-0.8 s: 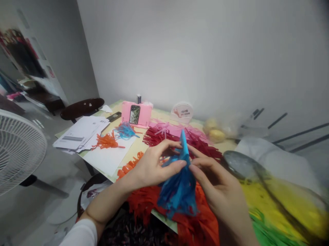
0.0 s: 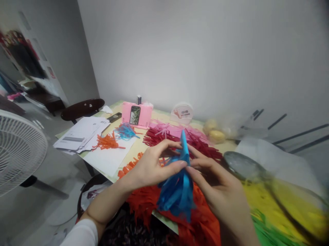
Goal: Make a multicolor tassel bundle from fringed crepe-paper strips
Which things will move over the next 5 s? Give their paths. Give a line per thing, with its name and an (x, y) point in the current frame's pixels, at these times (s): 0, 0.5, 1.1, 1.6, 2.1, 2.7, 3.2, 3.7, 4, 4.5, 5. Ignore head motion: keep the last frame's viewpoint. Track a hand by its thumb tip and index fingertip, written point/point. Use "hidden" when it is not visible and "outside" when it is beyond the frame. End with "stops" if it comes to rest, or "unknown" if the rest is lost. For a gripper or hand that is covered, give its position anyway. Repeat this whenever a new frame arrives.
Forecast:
stack of blue fringed crepe paper: (180, 178) (182, 179) (180, 179) (180, 178) (181, 178) (181, 177) (181, 176) (180, 177) (181, 178) (177, 178) (177, 170)
left hand: (187, 165)/(185, 149) (186, 165)/(185, 151) (184, 163)/(184, 150) (184, 164)/(182, 153) (184, 163)/(184, 155) (181, 157)/(184, 154) (186, 159)/(184, 152) (180, 156)/(183, 152) (187, 163)/(184, 144) (177, 155)/(182, 148) (175, 145)/(176, 146)
right hand: (187, 168)/(186, 169) (188, 166)/(187, 169) (187, 167)/(186, 169) (186, 166)/(185, 170) (186, 166)/(187, 169) (190, 162)/(189, 163) (188, 161)/(186, 164) (189, 163)/(189, 165) (187, 161)/(187, 166) (189, 160)/(186, 160) (194, 152)/(193, 153)

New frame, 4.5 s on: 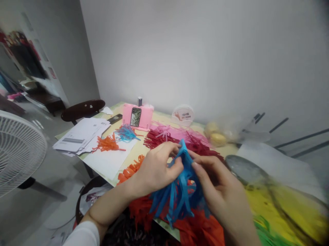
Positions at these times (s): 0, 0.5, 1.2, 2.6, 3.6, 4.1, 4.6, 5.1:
stack of blue fringed crepe paper: (180, 183) (181, 175) (187, 157) (180, 132) (186, 166) (187, 165) (181, 166) (181, 166)
left hand: (180, 159)/(185, 152) (178, 149)/(179, 150) (181, 138)/(185, 134) (199, 147)/(190, 138) (182, 176)/(182, 168) (182, 175)/(182, 165) (166, 190)/(165, 175) (166, 192)/(168, 179)
right hand: (192, 165)/(189, 165) (198, 157)/(196, 158) (195, 136)/(192, 131) unknown

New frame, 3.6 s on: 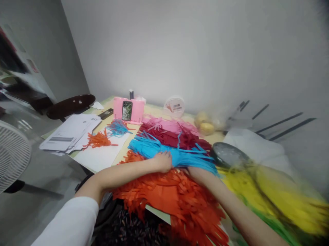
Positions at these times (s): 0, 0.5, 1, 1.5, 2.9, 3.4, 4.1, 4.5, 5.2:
stack of blue fringed crepe paper: (176, 156) (178, 154) (169, 154) stops
single blue fringed crepe-paper strip: hidden hidden hidden hidden (175, 153) (156, 130) (164, 151) (172, 155) (173, 170)
left hand: (172, 166)/(173, 158) (172, 164)/(172, 155) (158, 180)/(157, 166) (157, 182)/(159, 170) (169, 155)/(170, 155) (142, 122)/(143, 120) (154, 149)/(157, 148) (153, 152)/(160, 152) (155, 160)/(162, 167)
right hand: (180, 164)/(179, 157) (187, 163)/(183, 158) (177, 172)/(177, 164) (181, 170)/(181, 165) (177, 157)/(176, 158) (173, 157)/(173, 151) (164, 155)/(162, 141) (191, 158)/(182, 150) (195, 173)/(190, 170)

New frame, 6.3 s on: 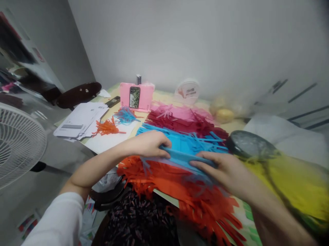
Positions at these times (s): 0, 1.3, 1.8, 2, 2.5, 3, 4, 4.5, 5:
single blue fringed crepe-paper strip: (180, 158) (183, 154) (180, 156) (180, 157) (183, 157) (182, 156) (182, 158) (184, 163) (185, 147)
left hand: (170, 159)/(162, 156) (167, 149)/(167, 155) (171, 153)/(170, 149) (173, 153)/(166, 153) (171, 154)/(174, 159) (173, 153)/(172, 151) (173, 161)/(173, 164) (179, 156)/(183, 164) (183, 145)/(189, 146)
right hand: (188, 160)/(197, 171) (199, 163)/(200, 170) (193, 161)/(192, 161) (193, 162)/(195, 164) (199, 164)/(194, 167) (195, 162)/(190, 155) (201, 169)/(194, 171) (191, 162)/(184, 161) (188, 149)/(181, 152)

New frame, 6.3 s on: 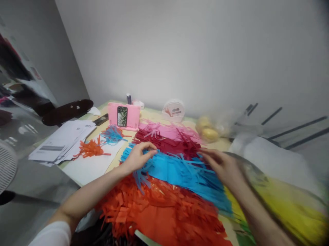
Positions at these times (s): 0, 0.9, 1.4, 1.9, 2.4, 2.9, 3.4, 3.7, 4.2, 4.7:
single blue fringed crepe-paper strip: (147, 159) (143, 177) (136, 184) (116, 192) (84, 159) (82, 160) (87, 160) stops
left hand: (158, 152)/(156, 153) (145, 177)/(147, 175) (148, 181)/(147, 178) (130, 175)/(132, 175) (78, 147)/(84, 144) (102, 158)/(104, 157) (164, 151)/(165, 154) (170, 157)/(170, 152) (168, 156)/(172, 154) (166, 149)/(170, 156)
right hand: (202, 154)/(200, 152) (147, 176)/(148, 176) (142, 179)/(148, 182) (129, 173)/(135, 179) (121, 172)/(125, 169) (172, 157)/(173, 163) (174, 154)/(176, 152) (183, 158)/(184, 155) (179, 157)/(180, 155) (180, 152)/(183, 157)

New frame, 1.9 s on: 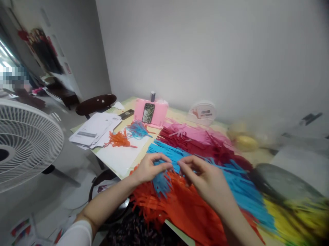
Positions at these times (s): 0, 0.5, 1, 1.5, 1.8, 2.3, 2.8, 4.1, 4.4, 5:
single blue fringed crepe-paper strip: (164, 176) (120, 145) (112, 146) (116, 147) stops
dark red fringed crepe-paper strip: hidden hidden hidden hidden hidden hidden (208, 150) (200, 146) (198, 130) (187, 128)
left hand: (173, 165)/(171, 166) (117, 133)/(120, 132) (129, 148)/(131, 147) (196, 150)/(196, 153) (199, 157)/(198, 152) (197, 156)/(201, 154) (196, 149)/(200, 156) (205, 137)/(205, 136) (188, 118)/(187, 119) (179, 123)/(183, 122)
right hand: (178, 162)/(179, 169) (164, 161)/(162, 160) (206, 157)/(205, 163) (203, 155)/(205, 153) (214, 161)/(215, 158) (209, 158)/(210, 156) (212, 154)/(215, 160) (192, 152)/(193, 146) (196, 142)/(197, 139) (208, 148)/(215, 134)

